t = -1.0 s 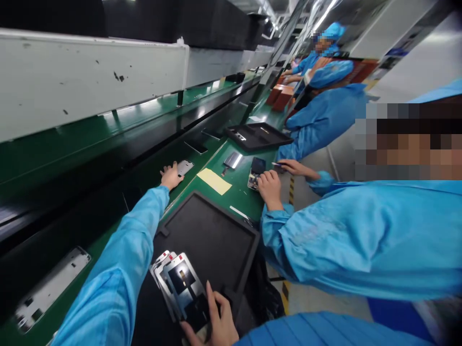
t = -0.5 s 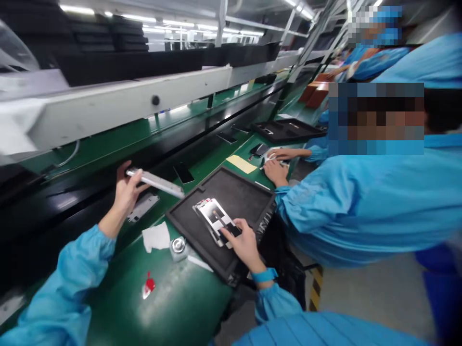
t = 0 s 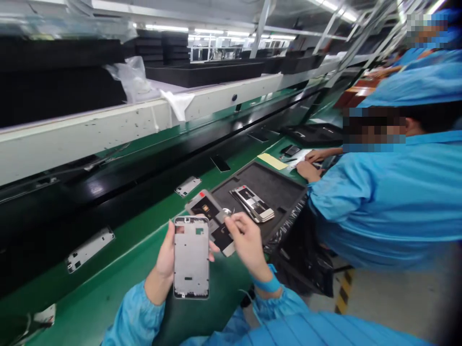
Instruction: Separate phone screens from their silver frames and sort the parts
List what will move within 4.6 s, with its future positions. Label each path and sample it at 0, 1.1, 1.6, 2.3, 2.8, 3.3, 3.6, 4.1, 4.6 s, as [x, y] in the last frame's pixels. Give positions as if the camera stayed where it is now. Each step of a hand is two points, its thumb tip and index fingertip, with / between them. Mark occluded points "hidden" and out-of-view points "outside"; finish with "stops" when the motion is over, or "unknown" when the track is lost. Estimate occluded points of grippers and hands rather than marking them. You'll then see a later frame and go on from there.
silver phone frame: [191, 258] [152, 239] [151, 263] [127, 275] [140, 239] [144, 240] [142, 239] [151, 246] [154, 242]
black phone screen: [211, 217] [148, 201] [170, 221] [216, 220] [193, 239] [181, 237] [191, 237] [163, 235] [160, 236]
left hand: [171, 216]/[207, 215] [147, 220]/[162, 198] [125, 220]/[174, 207] [98, 230]/[147, 214] [107, 221]/[126, 197] [126, 232]/[135, 208] [122, 230]/[127, 207] [149, 236]/[147, 212] [133, 219]/[150, 201]
right hand: [228, 215]/[231, 224] [193, 233]/[202, 239] unknown

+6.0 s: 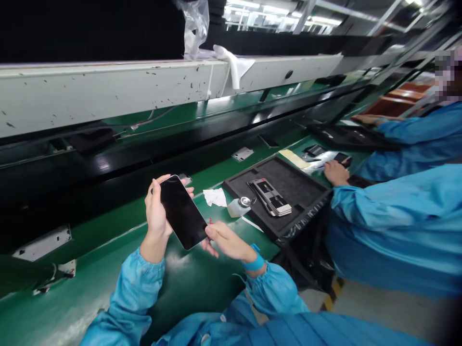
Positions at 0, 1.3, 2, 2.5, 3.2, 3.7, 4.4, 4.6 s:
silver phone frame: [183, 212] [221, 160] hidden hidden hidden hidden hidden hidden
silver phone frame: [243, 154] [243, 154] [243, 154] [228, 153] [208, 234] [224, 216] [179, 209] [183, 213]
black phone screen: [183, 211] [221, 160] [231, 156] [238, 153] stops
black phone screen: [271, 196] [279, 191] [272, 193] [288, 189] [230, 196] [228, 186] [175, 166] [190, 174]
left hand: [157, 177]/[170, 179] [212, 135]/[217, 138] [267, 148]/[250, 140] [256, 143]/[242, 131] [206, 198]/[231, 194] [232, 228]/[227, 191] [160, 178]/[184, 181] [162, 178]/[193, 181]
right hand: [203, 229]/[206, 254] [291, 190]/[282, 194] [277, 198]/[281, 196] [289, 192]/[294, 198] [242, 204]/[229, 201] [237, 178]/[233, 179] [208, 223]/[213, 231] [211, 217]/[215, 224]

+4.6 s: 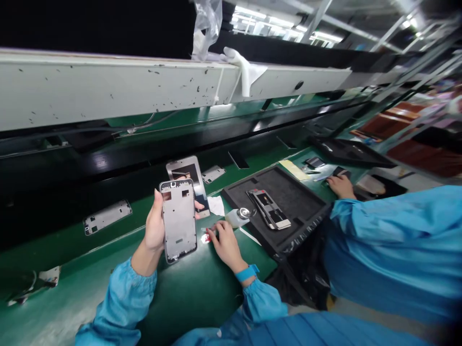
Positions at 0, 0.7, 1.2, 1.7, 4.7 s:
silver phone frame: [179, 219] [186, 234] [185, 215] [185, 213] [180, 215]
black phone screen: [189, 183] [238, 212] [213, 221] [210, 227] [163, 232]
left hand: [159, 187]/[193, 190] [157, 192]/[195, 179] [155, 192]/[165, 173] [161, 200]/[168, 179] [131, 187]/[150, 185]
right hand: [208, 227]/[212, 234] [253, 221]/[213, 218] [218, 250]/[211, 215] [216, 255]/[208, 221] [193, 240]/[197, 261]

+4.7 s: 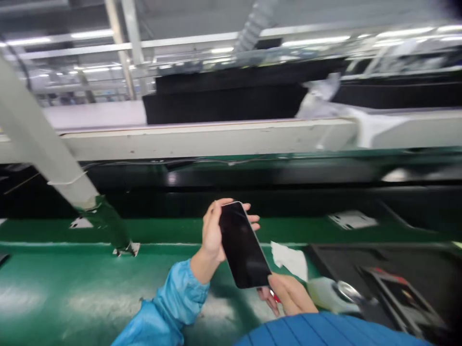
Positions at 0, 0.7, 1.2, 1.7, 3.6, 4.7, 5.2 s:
silver phone frame: [244, 245] [243, 235] [301, 213] hidden hidden hidden hidden
silver phone frame: [352, 220] [352, 220] [352, 220] [352, 220] [280, 288] [243, 278] [248, 296]
black phone screen: [244, 244] [260, 239] [312, 214] [348, 211] [373, 211] stops
black phone screen: [404, 298] [404, 298] [445, 305] [394, 300] [316, 251] [293, 231] [298, 239]
left hand: [222, 198]/[233, 202] [203, 199]/[225, 197] [284, 180]/[294, 182] [354, 181]/[338, 178] [318, 276]/[350, 263] [252, 208]/[296, 216] [263, 216]/[314, 232]
right hand: [265, 273]/[263, 303] [244, 271]/[248, 290] outside/[448, 319] [428, 316]/[441, 306] [368, 272]/[350, 241] unknown

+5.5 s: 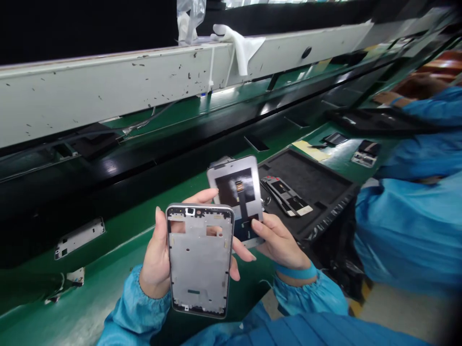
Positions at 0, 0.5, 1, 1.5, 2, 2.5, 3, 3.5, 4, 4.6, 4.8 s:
silver phone frame: [200, 259] [187, 222] [181, 217] [179, 207] [198, 209] [197, 209] [205, 223] [225, 243] [220, 233] [194, 212] [191, 214]
black phone screen: [239, 200] [265, 200] [281, 200] [232, 220] [214, 201] [201, 204] [209, 223] [230, 245] [225, 236] [195, 212] [192, 214]
left hand: [159, 200]/[219, 186] [143, 187]/[173, 166] [137, 184]/[164, 165] [140, 178]/[157, 163] [182, 194]/[180, 177] [191, 191]/[185, 175] [182, 181]/[209, 183] [216, 204]/[239, 205] [221, 192]/[227, 198] [156, 174]/[179, 173] [145, 179]/[176, 175]
right hand: [250, 219]/[231, 225] [283, 210]/[240, 206] [276, 239]/[256, 208] [243, 258]/[229, 219] [227, 249]/[215, 202] [209, 237]/[204, 191] [225, 214]/[218, 179] [251, 205]/[231, 228] [234, 199]/[217, 214] [223, 231]/[226, 259] [216, 239]/[223, 262]

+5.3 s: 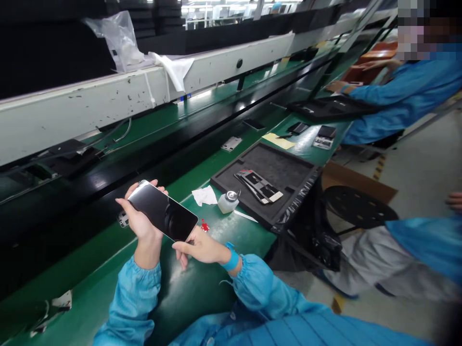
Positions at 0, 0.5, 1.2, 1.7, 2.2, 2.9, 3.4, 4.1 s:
silver phone frame: [162, 211] [181, 171] hidden hidden hidden hidden hidden hidden
silver phone frame: [231, 143] [231, 143] [231, 143] [230, 140] [178, 184] [191, 253] [199, 231] [177, 248]
black phone screen: [162, 210] [183, 170] hidden hidden [211, 153] stops
black phone screen: [261, 185] [254, 179] [249, 191] [252, 192] [259, 183] [188, 208] [202, 210] [169, 201]
left hand: [113, 195]/[138, 186] [159, 154]/[170, 154] [226, 139]/[214, 134] [243, 137]/[232, 129] [170, 154]/[176, 152] [176, 243]/[195, 216] [201, 261]/[201, 225] [136, 236]/[170, 208]
right hand: [169, 247]/[178, 261] [254, 179]/[250, 186] [262, 189]/[262, 177] [263, 189]/[268, 174] [265, 187]/[271, 180] [207, 223]/[194, 206] [206, 217]/[206, 222] [200, 221]/[203, 225]

